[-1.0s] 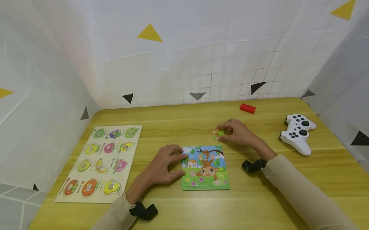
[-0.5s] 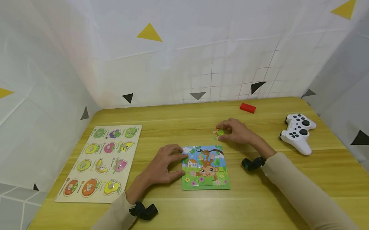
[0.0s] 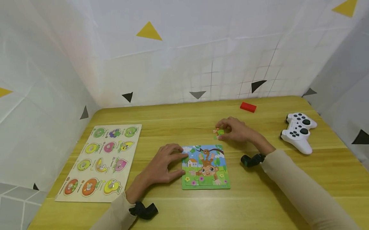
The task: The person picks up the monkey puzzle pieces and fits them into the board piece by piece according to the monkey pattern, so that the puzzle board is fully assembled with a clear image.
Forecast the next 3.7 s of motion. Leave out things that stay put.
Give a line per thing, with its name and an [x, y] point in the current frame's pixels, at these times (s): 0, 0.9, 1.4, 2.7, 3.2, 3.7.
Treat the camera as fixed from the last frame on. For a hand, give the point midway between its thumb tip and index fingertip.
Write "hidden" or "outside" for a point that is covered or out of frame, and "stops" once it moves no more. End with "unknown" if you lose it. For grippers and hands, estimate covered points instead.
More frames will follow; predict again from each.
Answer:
small green monkey jigsaw piece: [219, 133] [221, 137] [219, 153] [218, 176] [219, 178] hidden
right hand: [221, 133] [224, 135] [221, 150] [220, 174] [220, 175] [208, 178]

